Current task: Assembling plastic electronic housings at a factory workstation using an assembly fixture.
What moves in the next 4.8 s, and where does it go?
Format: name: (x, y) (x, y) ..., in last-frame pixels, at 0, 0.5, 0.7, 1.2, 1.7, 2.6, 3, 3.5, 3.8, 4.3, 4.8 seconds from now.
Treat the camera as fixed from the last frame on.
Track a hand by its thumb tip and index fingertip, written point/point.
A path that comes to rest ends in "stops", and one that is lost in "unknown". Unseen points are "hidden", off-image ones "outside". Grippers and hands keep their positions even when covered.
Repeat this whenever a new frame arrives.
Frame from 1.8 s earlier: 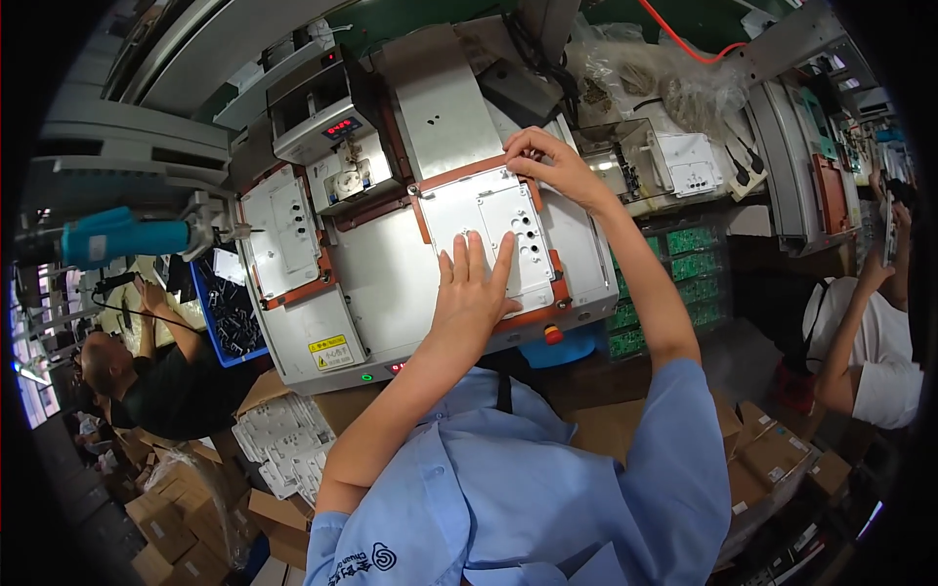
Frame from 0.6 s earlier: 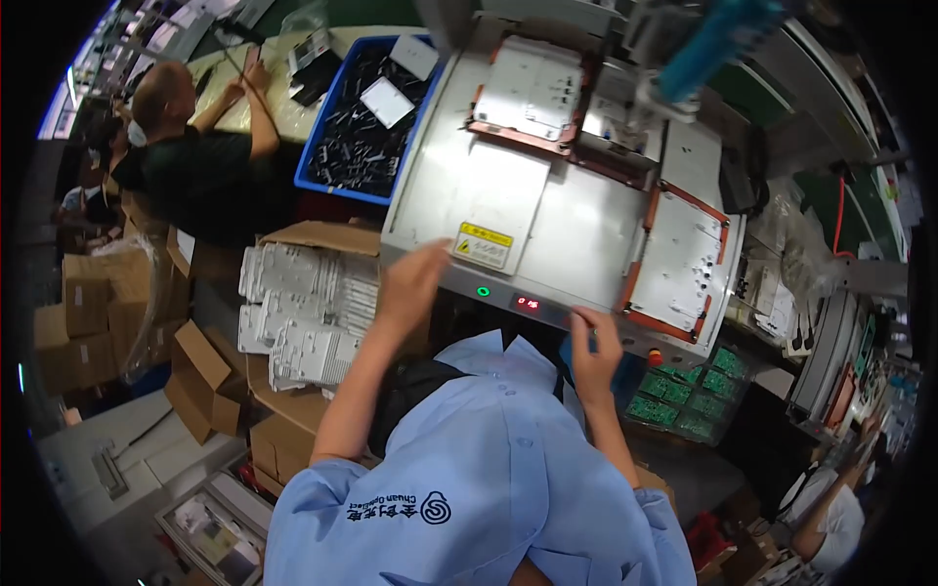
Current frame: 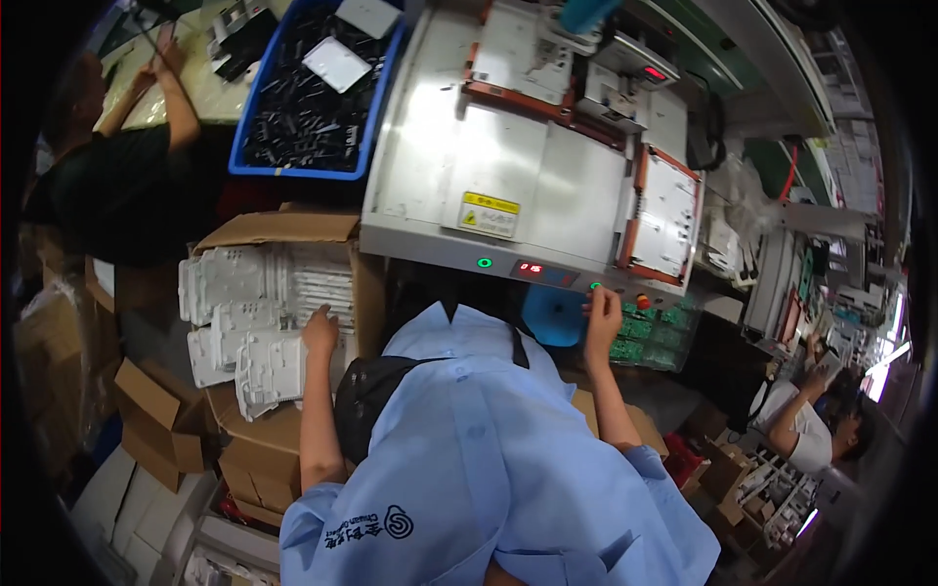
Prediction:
white ribbed housing: hidden hidden hidden (287, 366) (312, 366) (297, 290) (325, 264) (335, 288) (318, 307) (310, 271) (360, 258)
small white cover plate: (336, 64) (336, 64) (336, 64) (361, 50) (346, 62) (346, 62) (346, 62) (346, 62) (346, 59) (302, 172) (380, 227)
small black plastic insert: hidden hidden hidden hidden hidden (273, 187) (307, 214) (329, 252) (314, 276) (323, 231) hidden
left hand: (336, 317)/(327, 304) (309, 297)/(305, 291) (261, 299)/(242, 285) (290, 365)/(275, 354) (335, 381)/(319, 374) (272, 338)/(258, 318) (293, 303)/(279, 277) (291, 316)/(280, 293) (255, 331)/(257, 317) (245, 274)/(257, 273) (288, 230)/(301, 233)
right hand: (600, 289)/(594, 291) (584, 285)/(580, 293) (461, 256)/(465, 263) (368, 73)/(390, 49) (329, 114)/(336, 108) (287, 177)/(274, 162) (340, 208)/(314, 202) (336, 132)/(333, 121) (349, 85)/(360, 61) (330, 157)/(334, 149) (424, 230)/(431, 191)

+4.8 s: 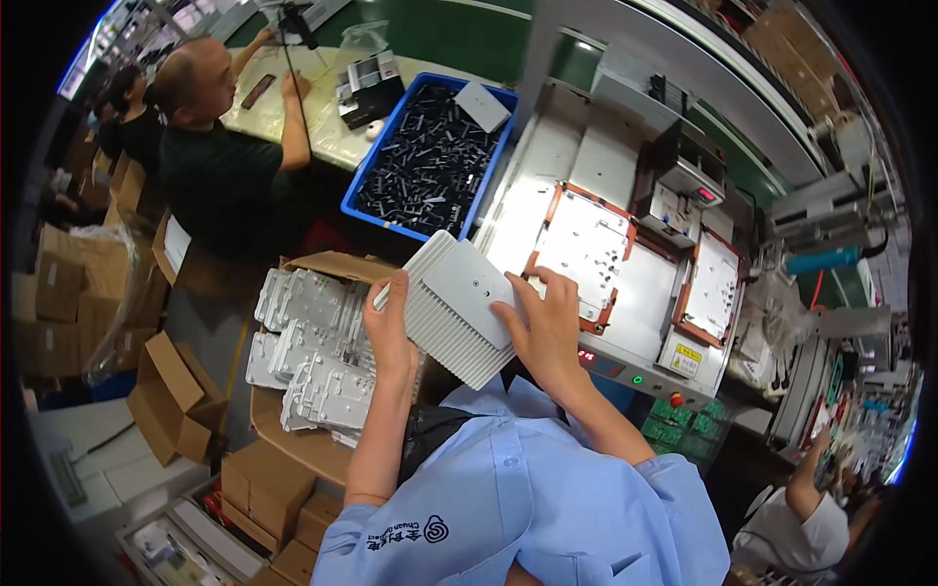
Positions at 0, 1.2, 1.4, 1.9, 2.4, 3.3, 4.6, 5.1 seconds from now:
white ribbed housing: (451, 312) (481, 334) (478, 332) (463, 310) (495, 282) (645, 262) (593, 247) (596, 254)
white ribbed housing: (583, 252) (583, 252) (583, 252) (618, 281) (763, 389) (762, 348) stops
small white cover plate: (475, 290) (491, 317) (486, 313) (457, 291) (478, 258) (617, 254) hidden hidden
left hand: (396, 274)/(403, 280) (432, 313)/(439, 300) (426, 314)/(434, 300) (411, 295)/(424, 281) (430, 272)/(441, 263) (563, 272)/(553, 239) (585, 311)/(594, 268) (580, 306)/(590, 266)
right hand: (507, 301)/(518, 272) (602, 306)/(600, 300) (594, 279)/(613, 268) (646, 313)/(656, 293) (755, 389)/(753, 389) (703, 342)/(665, 349) (636, 233)/(634, 221) (626, 227)/(618, 218)

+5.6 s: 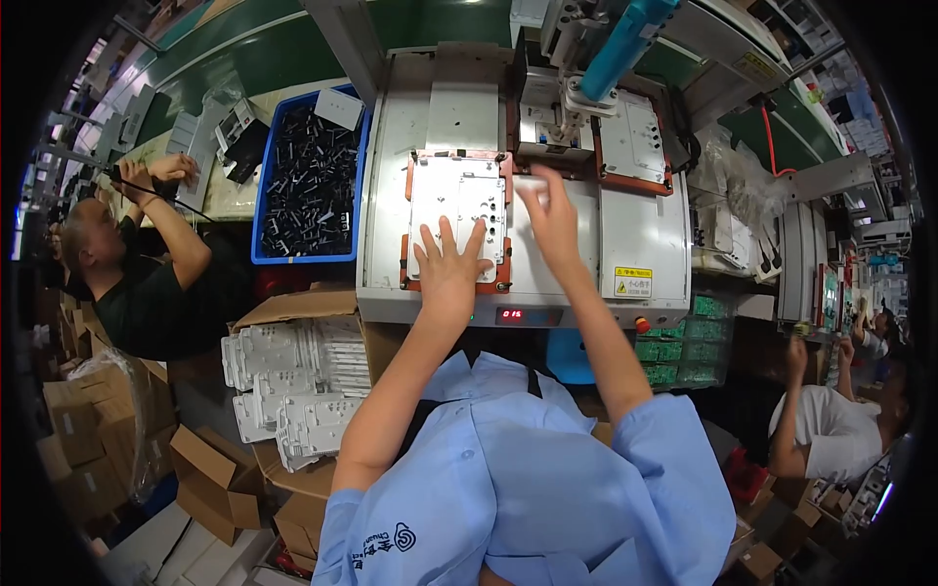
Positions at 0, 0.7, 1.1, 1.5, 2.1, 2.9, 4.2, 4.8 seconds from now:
white ribbed housing: (459, 217) (455, 216) (455, 149) stops
white ribbed housing: hidden hidden hidden (340, 424) (339, 428) (281, 364) (325, 300) (418, 270)
small black plastic insert: hidden hidden hidden hidden hidden hidden (360, 286) (491, 263)
left hand: (487, 263)/(481, 222) (463, 269)/(460, 230) (323, 395)/(309, 382) (334, 414)/(305, 398) (327, 429)/(310, 423) (280, 417)/(276, 417) (284, 363)/(255, 339) (421, 310)/(394, 274)
right hand: (515, 198)/(526, 188) (501, 290)/(502, 275) (521, 294)/(535, 259) (485, 316)/(527, 279) (482, 355)/(478, 332) (344, 212)/(342, 209) (368, 283)/(354, 278) (503, 266)/(498, 237)

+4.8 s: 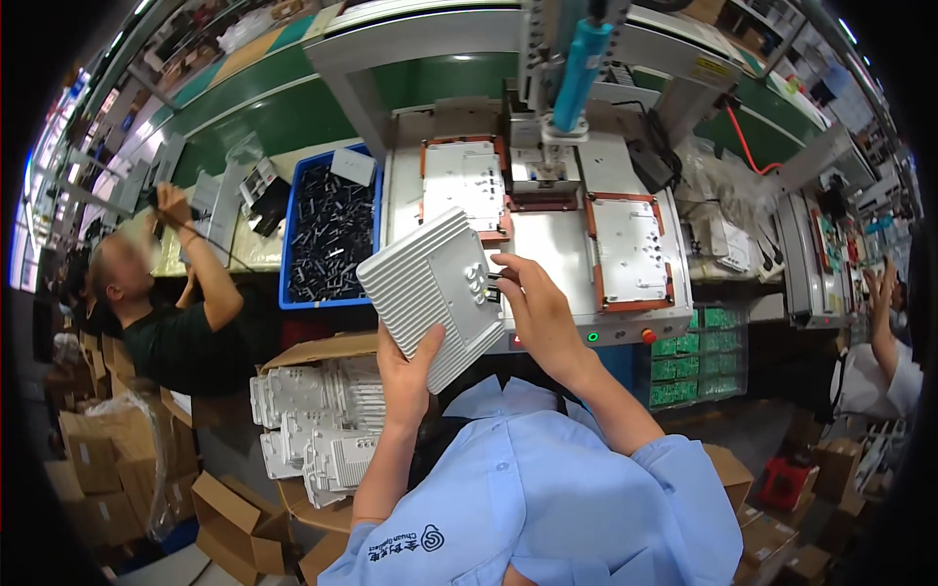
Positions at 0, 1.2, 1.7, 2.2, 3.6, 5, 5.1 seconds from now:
white ribbed housing: (432, 297) (413, 316) (327, 391) (318, 401) (323, 396) (441, 297) (479, 326)
small white cover plate: (352, 166) (352, 166) (352, 166) (353, 163) (329, 263) (476, 282) hidden
small black plastic insert: (494, 283) (460, 299) (335, 363) (320, 372) (328, 364) hidden hidden
left hand: (436, 328)/(411, 302) (405, 343)/(395, 318) (315, 406)/(311, 394) (304, 415)/(304, 409) (313, 415)/(307, 401) (443, 334)/(427, 304) (469, 356)/(461, 321)
right hand: (505, 284)/(498, 260) (451, 289)/(453, 267) (363, 215)/(365, 212) (382, 165)/(377, 146) (360, 275)/(358, 241) (499, 310)/(516, 262) (535, 313)/(553, 271)

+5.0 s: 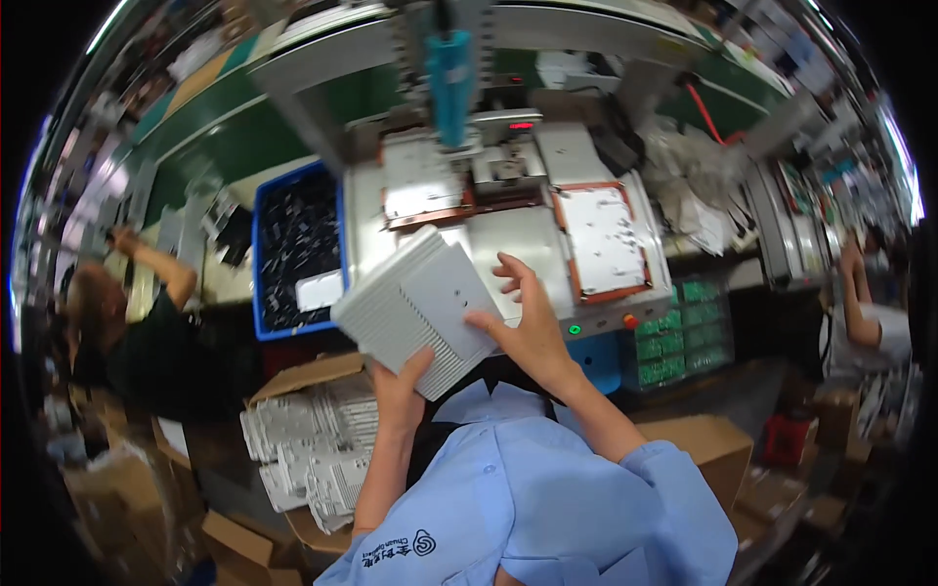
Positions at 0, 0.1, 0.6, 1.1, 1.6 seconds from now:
white ribbed housing: (418, 312) (461, 337) (524, 312) (450, 341) (482, 329)
left hand: (425, 350)/(404, 321) (454, 369)/(441, 335) (465, 311)/(474, 278) (445, 365)/(445, 340) (475, 351)/(472, 331)
right hand: (477, 319)/(489, 268) (514, 318)/(527, 273) (575, 299)/(559, 276) (619, 273)/(629, 255) (648, 291)/(647, 283)

